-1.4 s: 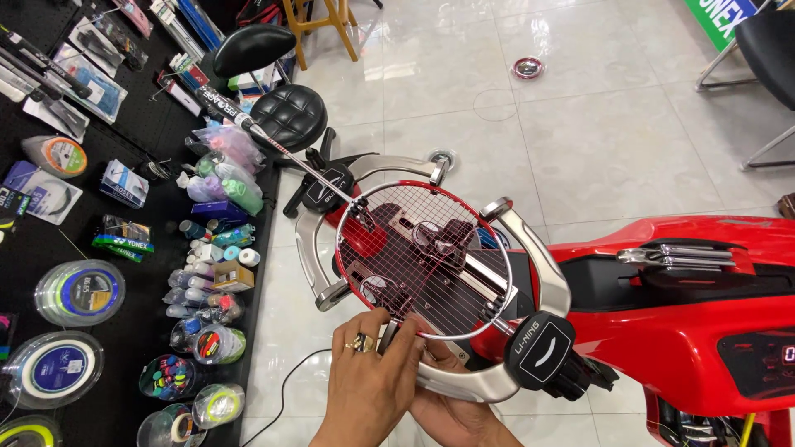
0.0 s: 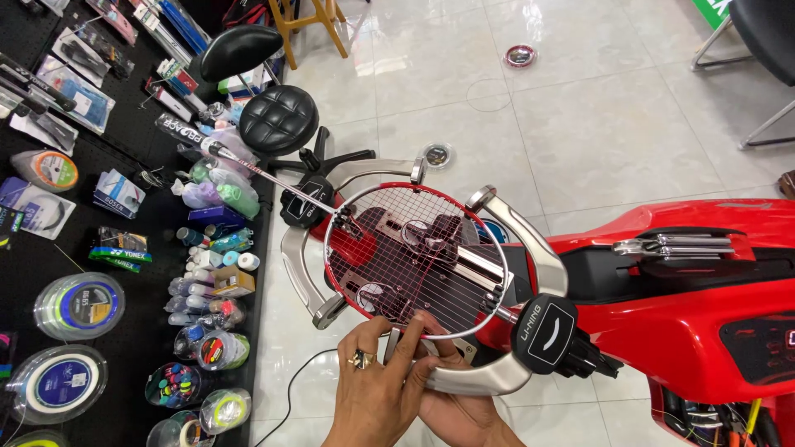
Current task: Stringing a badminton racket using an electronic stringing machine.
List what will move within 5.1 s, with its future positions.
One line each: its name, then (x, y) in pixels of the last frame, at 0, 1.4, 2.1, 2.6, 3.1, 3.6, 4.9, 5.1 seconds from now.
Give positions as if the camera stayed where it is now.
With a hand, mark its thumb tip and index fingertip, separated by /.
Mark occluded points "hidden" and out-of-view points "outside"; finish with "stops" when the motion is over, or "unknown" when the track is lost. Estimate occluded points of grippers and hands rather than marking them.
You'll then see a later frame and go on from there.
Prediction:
silver racket mounting turntable: (419, 273) (414, 273) (412, 276) (413, 281) (412, 276) (408, 282) stops
thin red racket string: (417, 317) (430, 303) (430, 302) (428, 303) (432, 298) (436, 296) (446, 286) (442, 287)
left hand: (433, 364)/(419, 318) (442, 349)/(433, 306) (445, 347)/(431, 305) (436, 354)/(426, 311) (428, 346)/(429, 300) (432, 344)/(432, 301) (442, 332)/(444, 289) (435, 324)/(440, 286)
right hand: (438, 346)/(422, 316) (437, 345)/(432, 302) (429, 346)/(427, 302) (423, 352)/(431, 302) (420, 343)/(433, 295) (420, 342)/(438, 292) (413, 359)/(441, 277) (410, 357)/(437, 283)

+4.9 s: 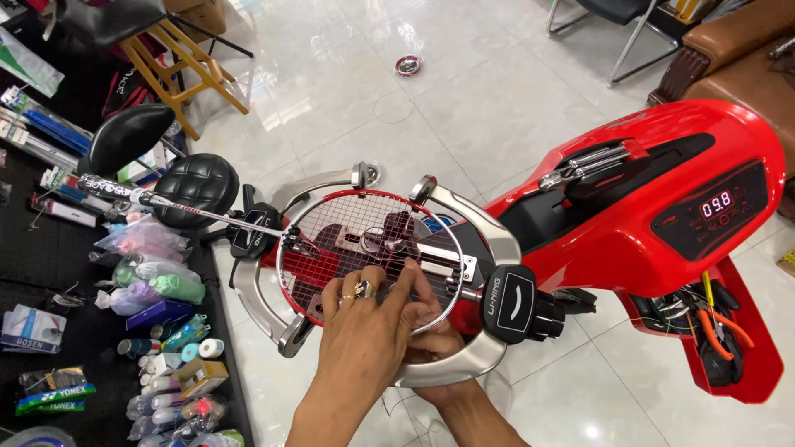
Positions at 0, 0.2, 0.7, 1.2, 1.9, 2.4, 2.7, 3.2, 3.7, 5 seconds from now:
thin red racket string: (410, 264) (407, 267) (405, 259) (388, 271) (379, 270) (390, 263) (402, 267) (406, 269) (413, 259) (419, 254)
left hand: (421, 307)/(409, 266) (412, 302)/(404, 265) (407, 303)/(398, 266) (370, 300)/(372, 276) (370, 294)/(368, 275) (382, 292)/(383, 271) (394, 299)/(397, 270) (396, 307)/(401, 271) (417, 300)/(407, 267) (420, 297)/(415, 249)
right hand: (405, 347)/(404, 261) (401, 347)/(402, 268) (393, 339)/(399, 259) (403, 332)/(412, 264) (403, 327)/(409, 252) (406, 323)/(409, 247) (416, 332)/(420, 258) (411, 333)/(415, 258) (408, 334)/(417, 259) (404, 324)/(416, 266)

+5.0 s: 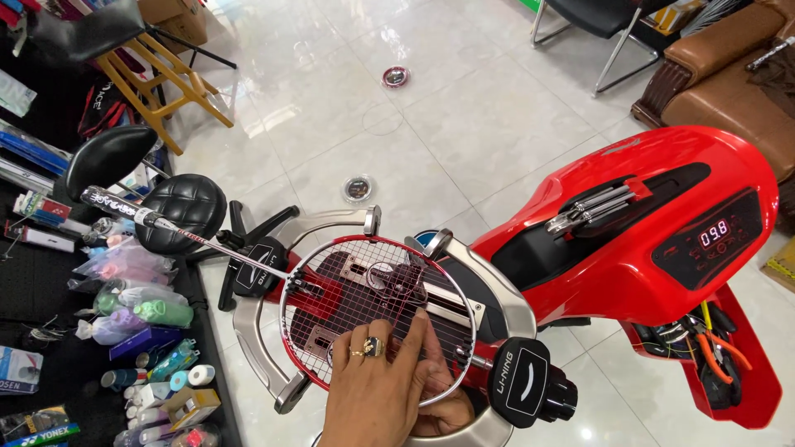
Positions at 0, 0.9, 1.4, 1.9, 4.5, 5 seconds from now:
red and white badminton racket: (378, 322) (378, 324) (379, 323) (381, 324) (386, 326) (393, 330)
silver racket mounting turntable: (383, 333) (382, 335) (383, 335) (386, 336) (390, 337) (397, 342)
thin red racket string: (421, 313) (426, 310) (428, 305) (433, 298) (442, 291) (449, 290)
left hand: (425, 364)/(418, 312) (435, 362)/(425, 311) (435, 348)/(426, 303) (442, 344)/(432, 303) (451, 333)/(441, 288) (453, 334)/(444, 288)
right hand: (408, 389)/(417, 319) (433, 362)/(418, 317) (435, 347)/(411, 300) (445, 338)/(412, 291) unknown

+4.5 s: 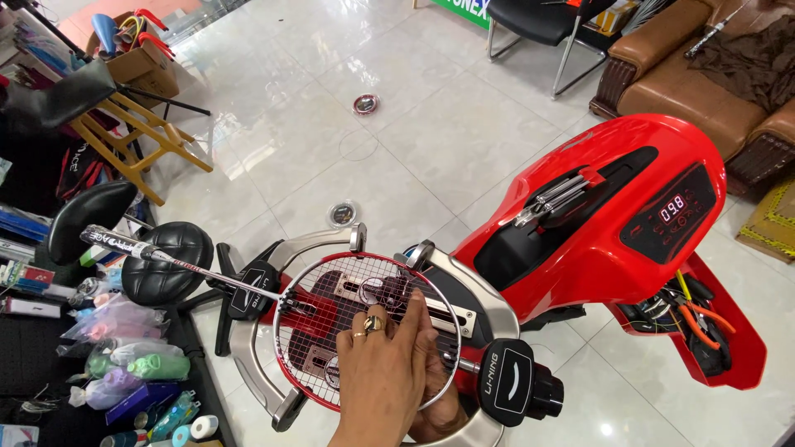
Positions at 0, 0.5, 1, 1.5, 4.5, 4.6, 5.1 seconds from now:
thin red racket string: (416, 292) (422, 290) (423, 294) (423, 295) (438, 281) (438, 276) (420, 298)
left hand: (428, 331)/(416, 289) (430, 331)/(418, 289) (435, 335)/(421, 296) (434, 328)/(424, 292) (423, 312)/(429, 301) (435, 296)/(437, 293) (415, 302)/(419, 291)

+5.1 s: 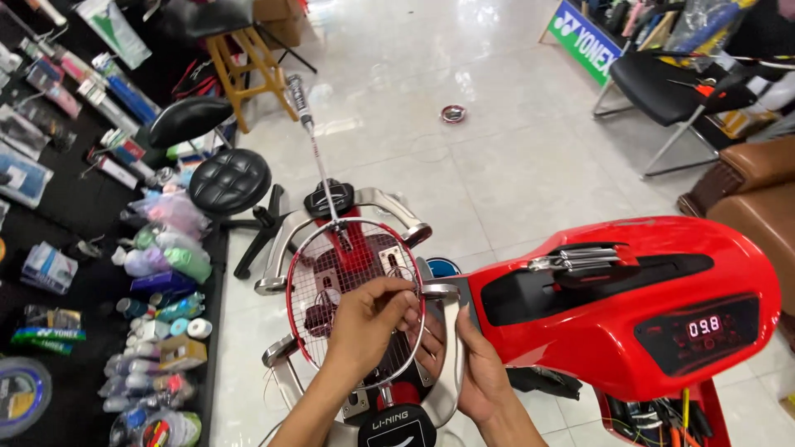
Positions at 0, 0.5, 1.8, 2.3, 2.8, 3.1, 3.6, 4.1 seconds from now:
thin red racket string: (414, 296) (411, 306) (412, 306) (414, 306) (419, 299) (421, 301) (458, 307) (486, 313)
left hand: (408, 297)/(416, 290) (395, 321)/(405, 297) (397, 322)/(403, 291) (401, 320)/(404, 294) (401, 313)/(414, 296) (414, 305)/(414, 277) (295, 347)/(284, 323) (254, 392)/(261, 373)
right hand: (465, 307)/(422, 306) (467, 308)/(432, 302) (467, 306)/(433, 300) (469, 304)/(430, 302) (442, 314)/(458, 287) (440, 314)/(431, 300) (468, 312)/(464, 302) (508, 313)/(507, 315)

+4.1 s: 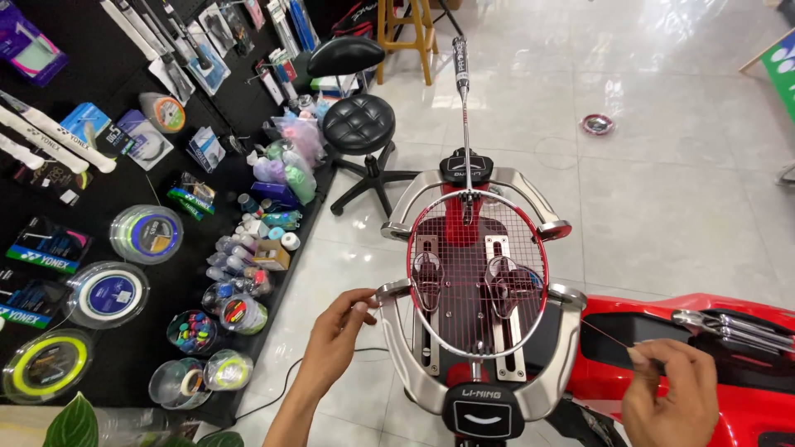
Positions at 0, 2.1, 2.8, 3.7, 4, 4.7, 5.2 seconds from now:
red and white badminton racket: (477, 273) (477, 273) (434, 261) hidden hidden (470, 274) (467, 276)
silver racket mounting turntable: (473, 291) (473, 291) (433, 271) hidden hidden (460, 288) (458, 290)
thin red racket string: (615, 341) outside (727, 437) (647, 328) (655, 331) (626, 322) (638, 313)
right hand: (642, 353)/(642, 354) outside outside/(741, 445) outside outside outside (741, 372)/(765, 354)

